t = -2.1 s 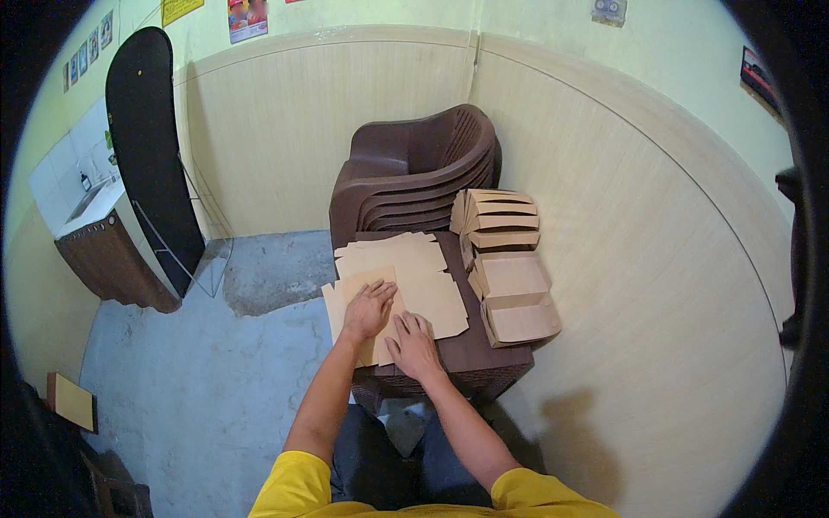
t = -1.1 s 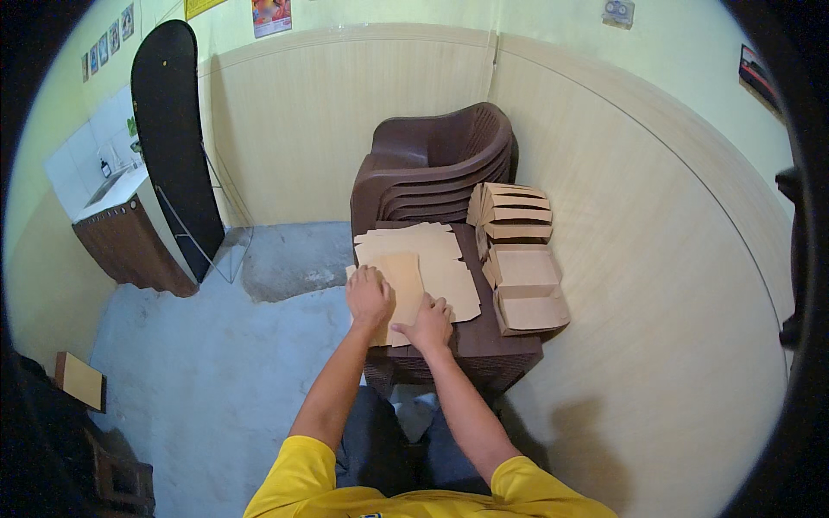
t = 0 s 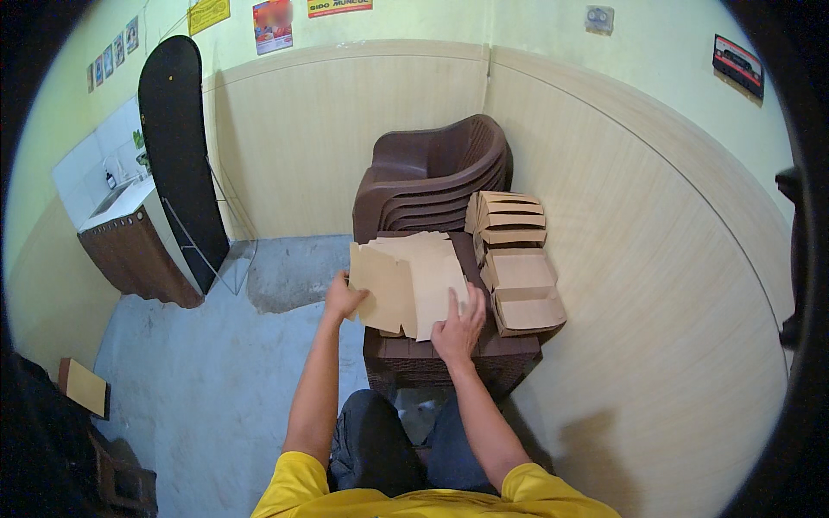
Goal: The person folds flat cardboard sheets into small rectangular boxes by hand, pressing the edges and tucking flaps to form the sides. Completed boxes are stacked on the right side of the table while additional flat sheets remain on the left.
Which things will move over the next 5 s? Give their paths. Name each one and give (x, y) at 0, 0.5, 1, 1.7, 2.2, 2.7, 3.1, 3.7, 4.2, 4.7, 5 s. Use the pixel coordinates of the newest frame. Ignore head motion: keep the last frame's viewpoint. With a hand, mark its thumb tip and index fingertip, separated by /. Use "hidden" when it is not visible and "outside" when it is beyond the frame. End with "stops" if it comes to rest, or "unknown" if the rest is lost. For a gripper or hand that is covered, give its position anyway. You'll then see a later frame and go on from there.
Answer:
flat brown cardboard box sheet: (409, 289) (421, 286) (418, 294) (416, 291) (416, 292) (418, 292) (418, 292) (417, 292) (420, 291) (376, 313) (393, 313)
left hand: (367, 292)/(350, 279) (411, 277)/(406, 257) (404, 314)/(393, 292) (375, 315)/(379, 299) (392, 334)/(389, 311) (394, 312)/(389, 293) (395, 311)/(397, 300) (406, 320)/(398, 302) (405, 316)/(396, 298) (423, 326)/(419, 303) (423, 334)/(417, 314)
right hand: (447, 321)/(461, 285) (420, 317)/(425, 313) (438, 313)/(458, 280) (452, 307)/(455, 280) (453, 323)/(453, 305) (453, 307)/(476, 277) (402, 333)/(404, 320) (437, 326)/(436, 306) (442, 324)/(439, 310) (409, 341)/(397, 324) (418, 352)/(406, 336)

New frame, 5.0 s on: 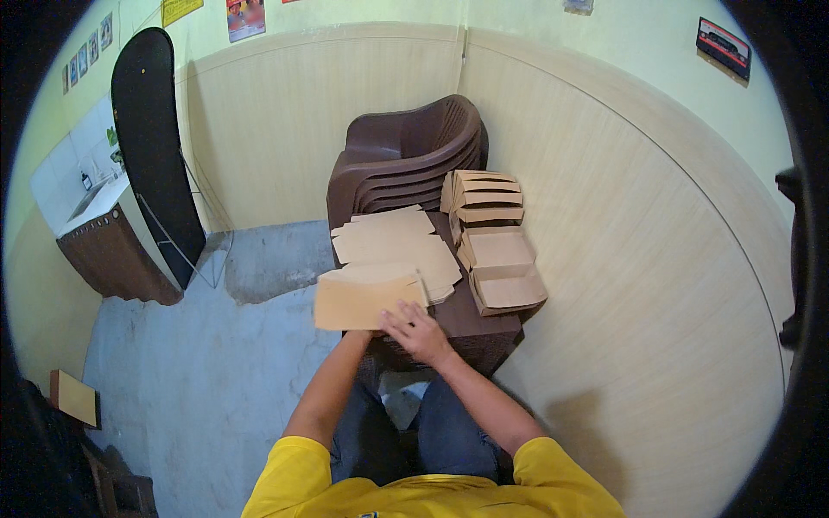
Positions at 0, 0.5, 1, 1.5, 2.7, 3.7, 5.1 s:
flat brown cardboard box sheet: (370, 297) (402, 265) (403, 267) (405, 269) (395, 255) (372, 256) (408, 273)
left hand: (403, 316)/(395, 297) (397, 312)/(394, 294) (395, 304)/(396, 278) (377, 298)/(383, 280) (346, 281)/(320, 264) (358, 325)/(349, 322) (381, 311)/(379, 301)
right hand: (398, 335)/(385, 319) (430, 299)/(416, 285) (432, 293)/(431, 277) (438, 286)/(452, 268) (448, 268)/(450, 261) (398, 306)/(394, 296) (398, 306)/(405, 291)

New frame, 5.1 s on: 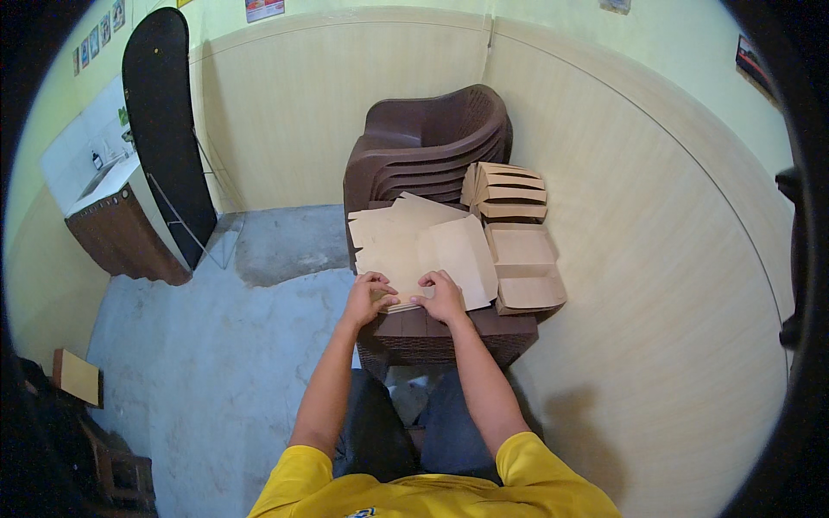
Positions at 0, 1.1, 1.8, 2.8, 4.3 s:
flat brown cardboard box sheet: (425, 265) (416, 283) (417, 282) (400, 271) (418, 276)
left hand: (396, 303)/(394, 293) (413, 275)/(405, 254) (428, 269)/(417, 252) (426, 276)/(422, 256) (425, 274)/(420, 266)
right hand: (413, 298)/(421, 284) (467, 294)/(483, 270) (455, 297)/(476, 269) (395, 290)/(393, 281) (461, 301)/(463, 283)

